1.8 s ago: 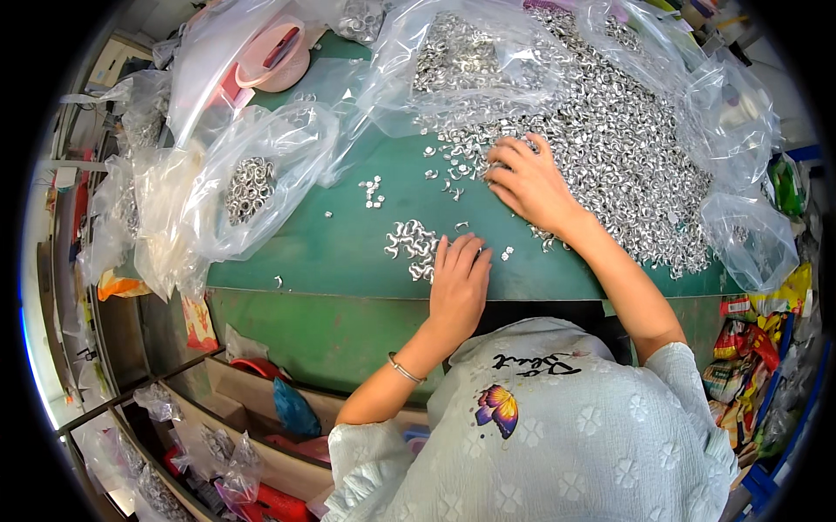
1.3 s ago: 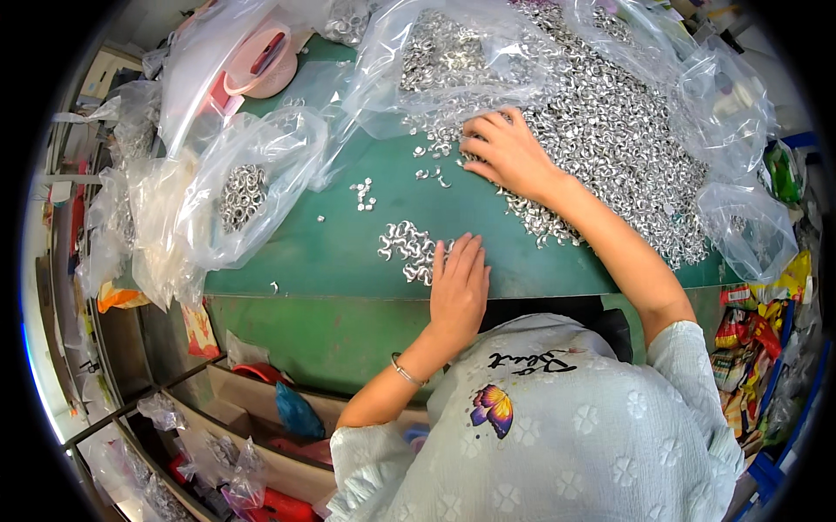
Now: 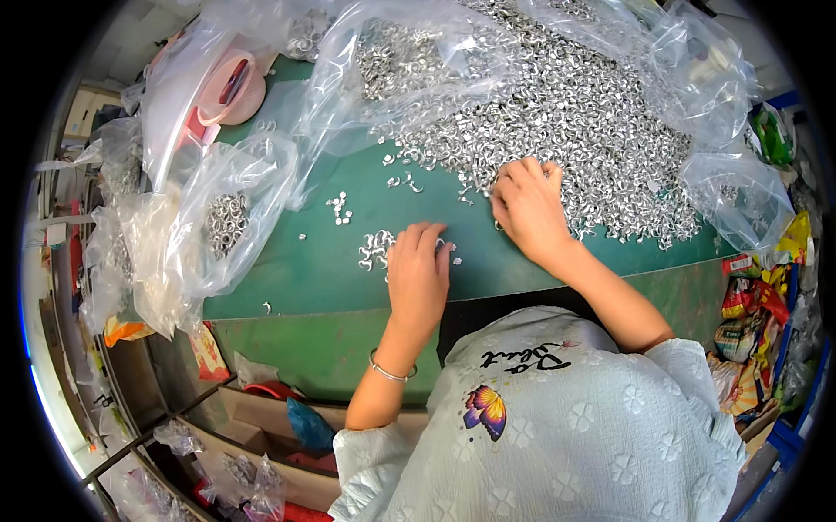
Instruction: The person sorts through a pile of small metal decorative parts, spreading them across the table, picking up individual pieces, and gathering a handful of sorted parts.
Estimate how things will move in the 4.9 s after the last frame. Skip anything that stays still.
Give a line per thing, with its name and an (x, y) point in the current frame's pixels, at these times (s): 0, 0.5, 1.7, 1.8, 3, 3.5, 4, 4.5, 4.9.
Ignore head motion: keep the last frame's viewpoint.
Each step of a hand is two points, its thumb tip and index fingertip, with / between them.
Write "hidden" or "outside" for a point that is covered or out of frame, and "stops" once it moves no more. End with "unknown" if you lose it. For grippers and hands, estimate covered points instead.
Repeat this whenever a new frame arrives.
left hand: (448, 246)/(442, 228) (448, 257)/(445, 237) (367, 202)/(366, 193) (346, 200)/(343, 187) (343, 188)/(342, 178) (393, 163)/(391, 151) (366, 173)/(366, 158) (347, 187)/(346, 177) (366, 175)/(370, 160)
right hand: (496, 201)/(498, 191) (497, 201)/(500, 191) (495, 201)/(494, 193) (502, 197)/(501, 191) (401, 180)/(397, 179) (416, 160)/(417, 152) (432, 166)/(427, 151) (413, 192)/(409, 176) (423, 168)/(419, 157)

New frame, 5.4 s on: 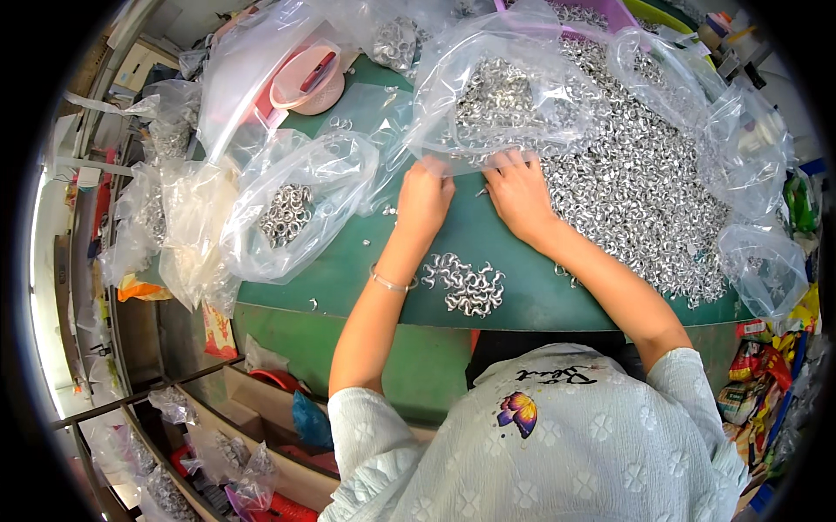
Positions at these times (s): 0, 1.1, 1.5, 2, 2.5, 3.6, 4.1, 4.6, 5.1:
bunch of small round metal discs: (391, 211) (391, 211) (391, 211) (391, 211) (391, 211) (391, 211) (391, 211) (391, 211) (410, 217)
left hand: (448, 178)/(450, 168) (461, 222)/(464, 213) (472, 222)/(476, 206) (448, 224)/(452, 213) (503, 228)/(504, 214) (486, 233)/(489, 225) (447, 235)/(448, 220) (381, 229)/(379, 210) (421, 212)/(415, 187)
right hand: (491, 183)/(488, 175) (486, 205)/(487, 200) (511, 219)/(510, 208) (520, 224)/(517, 214) (542, 205)/(535, 194) (543, 224)/(545, 221) (528, 221)/(529, 215) (459, 209)/(460, 196) (480, 187)/(475, 171)

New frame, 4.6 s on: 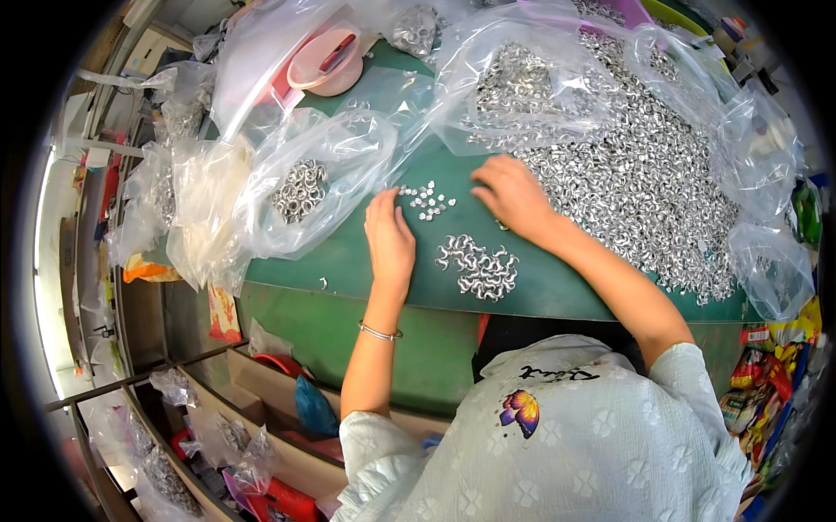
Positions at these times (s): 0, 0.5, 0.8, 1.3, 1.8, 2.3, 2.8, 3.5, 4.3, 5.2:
bunch of small round metal discs: (427, 200) (431, 192) (430, 194) (418, 206) (411, 205) stops
left hand: (396, 209)/(395, 189) (438, 194)/(433, 168) (439, 206)/(437, 188) (430, 202)/(429, 189) (462, 198)/(468, 190) (424, 201)/(424, 191) (448, 189)/(454, 174) (488, 199)/(491, 183) (490, 211)/(490, 205) (474, 178)/(465, 150)
right hand: (476, 192)/(477, 179) (498, 172)/(493, 156) (517, 181)/(514, 160) (489, 195)/(476, 168) (500, 173)/(501, 167) (520, 175)/(510, 172) (515, 169)/(516, 160) (515, 174)/(511, 165) (588, 229)/(582, 219) (764, 323)/(768, 323)

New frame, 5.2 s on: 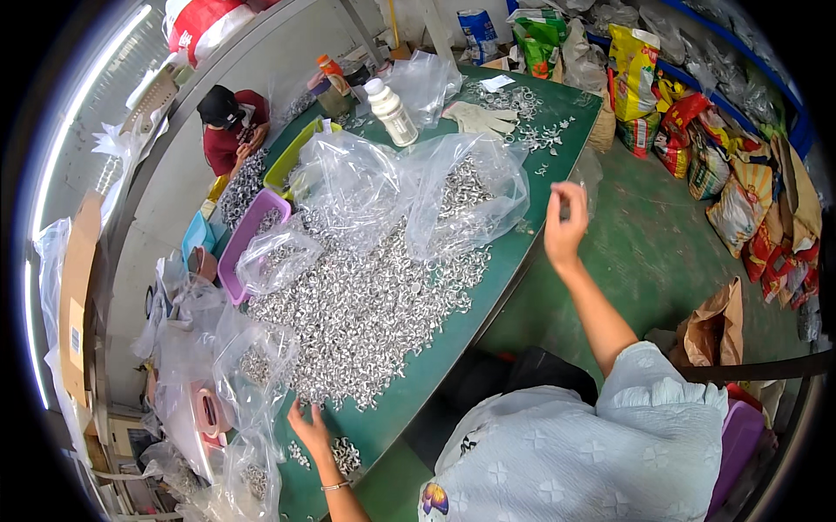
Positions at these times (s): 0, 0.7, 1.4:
left hand: (315, 407)/(297, 399) (337, 379)/(325, 372) (340, 390)/(324, 385)
right hand: (551, 195)/(552, 190) (375, 397)/(356, 381) (358, 367)/(348, 359)

